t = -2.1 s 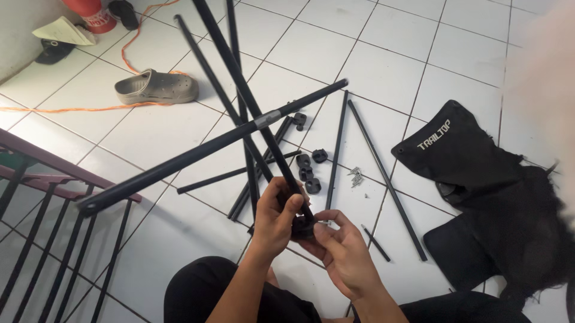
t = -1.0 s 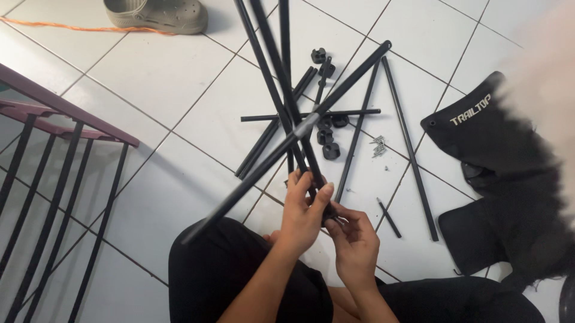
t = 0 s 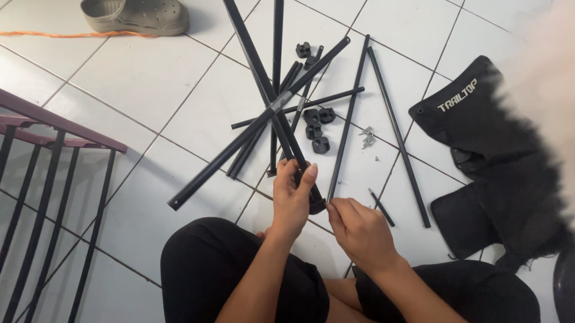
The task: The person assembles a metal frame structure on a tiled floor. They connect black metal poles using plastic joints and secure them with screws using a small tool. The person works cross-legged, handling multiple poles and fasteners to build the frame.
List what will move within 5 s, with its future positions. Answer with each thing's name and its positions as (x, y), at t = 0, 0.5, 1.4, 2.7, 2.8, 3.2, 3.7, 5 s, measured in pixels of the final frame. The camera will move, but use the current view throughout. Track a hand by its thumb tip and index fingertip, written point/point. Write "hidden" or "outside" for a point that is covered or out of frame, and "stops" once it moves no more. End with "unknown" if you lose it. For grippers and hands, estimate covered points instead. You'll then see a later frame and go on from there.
black crossed-pole folding frame: (279, 109) (286, 104) (297, 101) (297, 95) (296, 97) (294, 100) (295, 103) (303, 102)
small black screwdriver: (382, 208) (382, 208) (382, 208) (370, 178) (355, 174) (341, 176) (339, 176) (344, 193)
small silver screw: (326, 203) (324, 206) hidden (325, 179) (326, 179) (327, 180) (312, 187) (318, 198)
left hand: (314, 167)/(314, 174) (317, 164)/(313, 171) (317, 162)/(317, 171) (306, 137)/(315, 151) (307, 136)/(319, 151) (307, 137)/(317, 151) (308, 137)/(318, 151) (313, 145)/(323, 158)
right hand: (328, 207)/(332, 206) (327, 212)/(334, 214) (319, 209)/(334, 214) (381, 188)/(381, 174) (368, 181)/(366, 168) (365, 180)/(354, 168) (358, 181)/(352, 166) (334, 205)/(354, 188)

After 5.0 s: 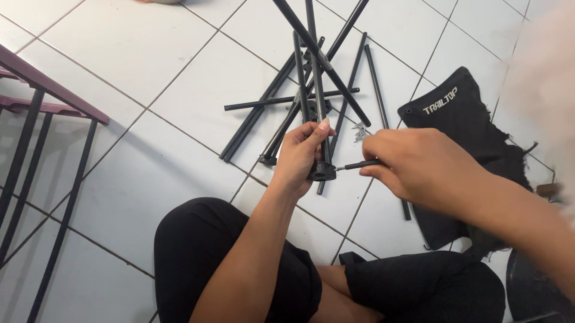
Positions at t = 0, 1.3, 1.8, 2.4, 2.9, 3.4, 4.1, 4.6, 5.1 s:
black crossed-pole folding frame: (318, 79) (330, 74) (332, 63) (323, 54) (351, 85) (354, 83) (349, 85) (308, 72) (283, 68)
small black screwdriver: (365, 164) (360, 182) (350, 183) (343, 179) (347, 178) (343, 181) (337, 172) (332, 166) (328, 181)
small silver screw: (338, 169) (333, 179) (333, 176) hidden hidden hidden hidden hidden hidden
left hand: (325, 122)/(332, 136) (332, 128)/(334, 140) (338, 129)/(330, 140) (334, 125)/(347, 121) (330, 135)/(328, 144) (315, 147)/(318, 150) (315, 141)/(325, 138) (325, 128)/(325, 143) (312, 123)/(314, 135)
right hand: (356, 174)/(373, 160) (352, 188)/(364, 194) (348, 183)/(358, 206) (317, 182)/(320, 167) (320, 179)/(334, 166) (316, 180)/(338, 162) (315, 178)/(336, 155) (308, 167)/(316, 148) (316, 180)/(314, 161)

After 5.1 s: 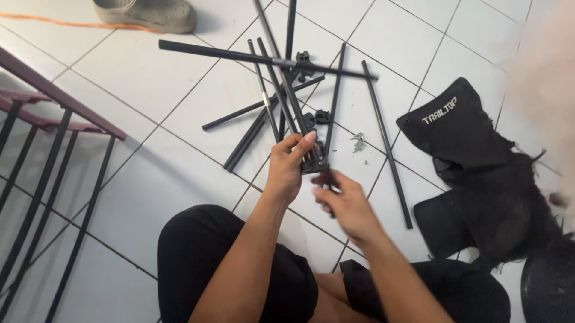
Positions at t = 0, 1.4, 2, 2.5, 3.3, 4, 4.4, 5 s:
black crossed-pole folding frame: (283, 85) (289, 89) (296, 87) (301, 82) (307, 74) (308, 64) (320, 49) (342, 96)
small black screwdriver: (328, 188) (327, 162) (339, 159) (340, 161) (339, 165) (360, 174) (380, 200) hidden
left hand: (311, 134)/(314, 145) (313, 132)/(317, 145) (321, 128)/(323, 143) (327, 129)/(329, 143) (329, 128)/(324, 147) (334, 131)/(328, 136) (349, 141)/(337, 139) (338, 180)/(334, 158)
right hand: (316, 187)/(315, 169) (352, 163)/(335, 154) (350, 165)/(349, 157) (345, 164)/(361, 157) (341, 169)/(367, 176) (356, 175)/(367, 182) (376, 201)/(380, 200) (344, 146)/(345, 137)

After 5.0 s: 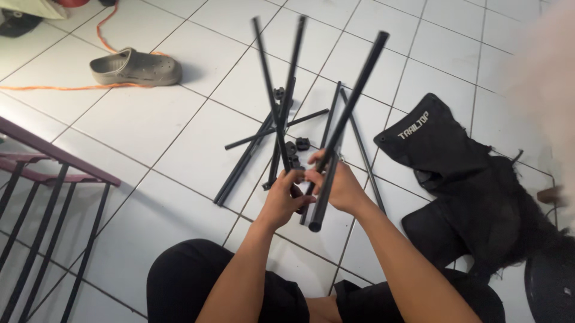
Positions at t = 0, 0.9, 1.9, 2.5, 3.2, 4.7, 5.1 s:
black crossed-pole folding frame: (301, 126) (311, 179) (296, 170) (297, 175) (289, 174) (278, 179) (275, 176)
left hand: (312, 202)/(306, 182) (309, 186)/(299, 167) (287, 179)/(284, 165) (285, 179)/(282, 166) (278, 179)/(276, 168) (271, 167)/(248, 161) (265, 160)/(248, 152)
right hand: (305, 172)/(307, 163) (342, 200)/(346, 198) (346, 189)/(345, 183) (354, 160)/(353, 152) (342, 173)/(342, 163) (342, 183)/(347, 170) (332, 183)/(340, 178)

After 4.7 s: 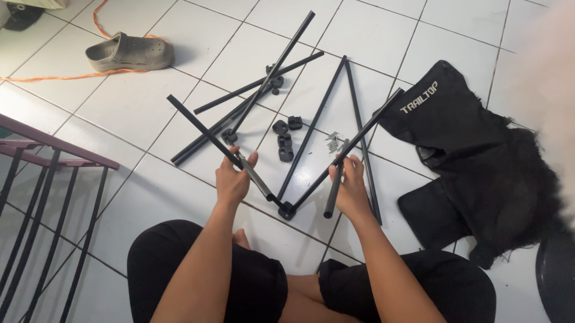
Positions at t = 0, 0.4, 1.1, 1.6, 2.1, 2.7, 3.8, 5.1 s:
black crossed-pole folding frame: (265, 166) (263, 163) (259, 158) (252, 158) (250, 156) (251, 157) (253, 157) (275, 149)
left hand: (256, 154)/(237, 149) (252, 147)/(237, 140) (239, 136)/(233, 127) (236, 132)/(236, 126) (236, 132)/(235, 126) (238, 133)/(236, 127) (249, 132)/(240, 124) (271, 229)/(260, 219)
right hand: (330, 167)/(338, 153) (320, 168)/(330, 161) (293, 190)/(308, 185) (284, 200)/(301, 197) (282, 205)/(306, 192) (285, 211)/(306, 186) (285, 206)/(295, 183) (278, 193)/(286, 176)

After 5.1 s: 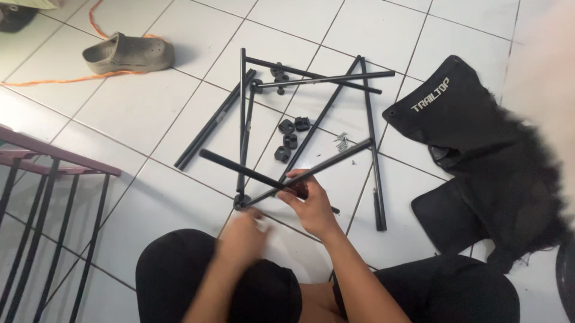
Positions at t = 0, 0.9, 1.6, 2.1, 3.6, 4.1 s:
black crossed-pole folding frame: (274, 144) (222, 133) (230, 128) (241, 127) (233, 130) (234, 131)
black plastic joint: (283, 154) (279, 148) (317, 164) (334, 176) (341, 180) (336, 189)
left hand: (270, 225)/(259, 215) (277, 181)/(273, 173) (275, 178)/(268, 168) (275, 169)/(269, 160) (269, 165)/(261, 158) (269, 164)/(262, 159)
right hand: (277, 188)/(286, 172) (282, 150)/(279, 137) (323, 161)/(320, 154) (343, 178)/(336, 164) (353, 166)/(337, 178) (316, 196)/(332, 173)

